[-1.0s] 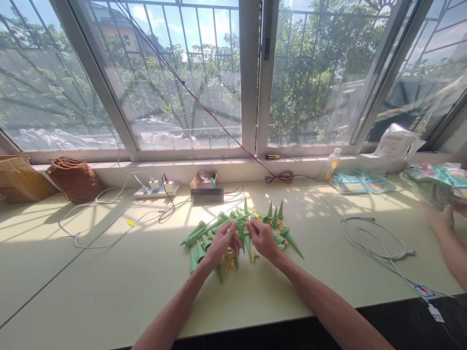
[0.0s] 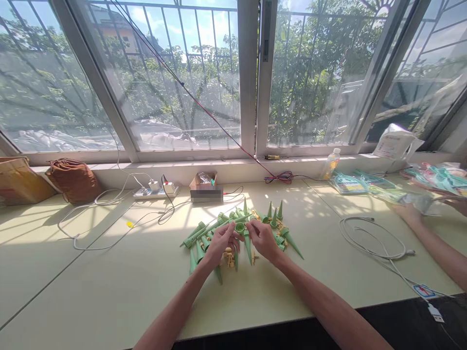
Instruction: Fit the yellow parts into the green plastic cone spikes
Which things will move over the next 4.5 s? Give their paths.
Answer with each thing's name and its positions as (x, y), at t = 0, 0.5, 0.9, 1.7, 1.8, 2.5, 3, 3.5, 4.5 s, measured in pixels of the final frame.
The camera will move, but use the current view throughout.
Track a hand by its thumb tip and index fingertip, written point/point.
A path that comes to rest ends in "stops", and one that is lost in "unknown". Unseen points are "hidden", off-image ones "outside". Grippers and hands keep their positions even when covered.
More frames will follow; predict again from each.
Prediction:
green plastic cone spike: (248, 246) (241, 246) (238, 251) (238, 252) (238, 252) (241, 246) (240, 249) (245, 242) hidden
left hand: (237, 223)/(242, 232) (238, 224)/(244, 231) (241, 228)/(243, 226) (246, 235)/(241, 224) (246, 235)/(241, 225) (239, 225)/(241, 230) (242, 228)/(242, 231) (246, 235)/(242, 224) (239, 225)/(241, 230)

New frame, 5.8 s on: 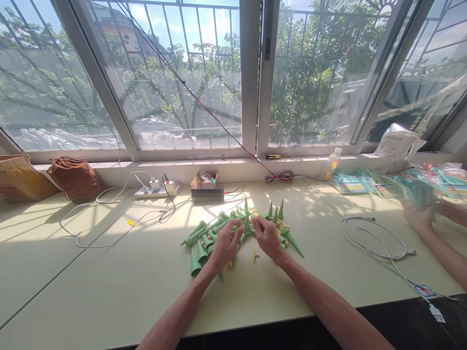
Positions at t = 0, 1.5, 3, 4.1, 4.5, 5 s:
left hand: (245, 228)/(245, 226) (248, 238)/(244, 232) (241, 227)/(247, 246) (247, 240)/(246, 238) (247, 239)/(247, 238) (243, 238)/(249, 233)

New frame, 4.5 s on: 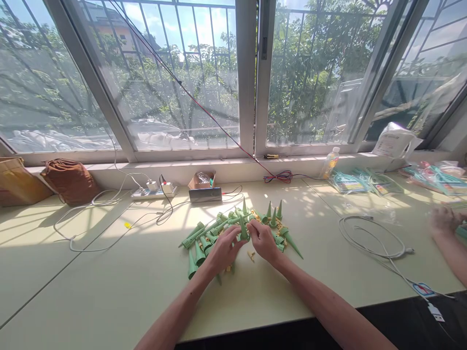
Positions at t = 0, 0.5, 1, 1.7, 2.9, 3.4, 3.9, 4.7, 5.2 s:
left hand: (245, 240)/(246, 238) (242, 239)/(248, 234) (245, 235)/(245, 231) (241, 227)/(241, 247) (247, 236)/(240, 236) (246, 238)/(241, 233) (246, 237)/(241, 231) stops

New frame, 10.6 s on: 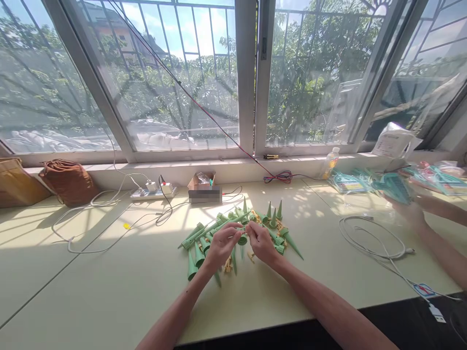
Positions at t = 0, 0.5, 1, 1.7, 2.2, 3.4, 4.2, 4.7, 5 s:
green plastic cone spike: (242, 238) (243, 233) (243, 225) (244, 232) (243, 228) (239, 223) (238, 228) stops
left hand: (242, 233)/(246, 239) (245, 239)/(251, 231) (248, 237)/(249, 228) (244, 236)/(251, 229) (246, 235)/(250, 230) (243, 231)/(245, 240) (239, 228)/(240, 238) (244, 237)/(249, 228) (245, 238)/(248, 229)

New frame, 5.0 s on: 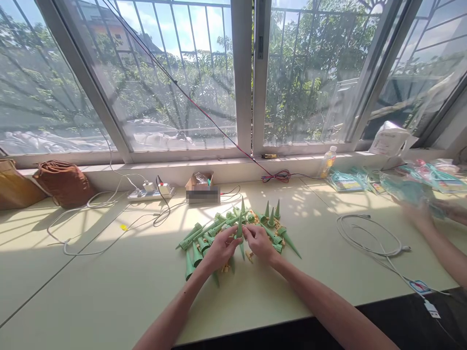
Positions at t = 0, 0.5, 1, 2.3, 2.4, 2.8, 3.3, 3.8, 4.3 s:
green plastic cone spike: (239, 227) (239, 223) (238, 227) (240, 226) (240, 226) (235, 226) (232, 221) (240, 234) (241, 236)
left hand: (244, 238)/(246, 229) (243, 233)/(248, 228) (241, 232)/(246, 238) (239, 229)/(238, 243) (238, 228)/(237, 242) (236, 225)/(243, 229) (241, 229)/(241, 229) (248, 241)/(248, 232) (249, 244)/(251, 235)
right hand: (243, 227)/(251, 240) (242, 228)/(249, 241) (241, 233)/(245, 244) (233, 242)/(243, 247) (234, 241)/(243, 247) (238, 233)/(246, 242) (245, 223)/(250, 236) (251, 218)/(256, 231) (249, 222)/(250, 231)

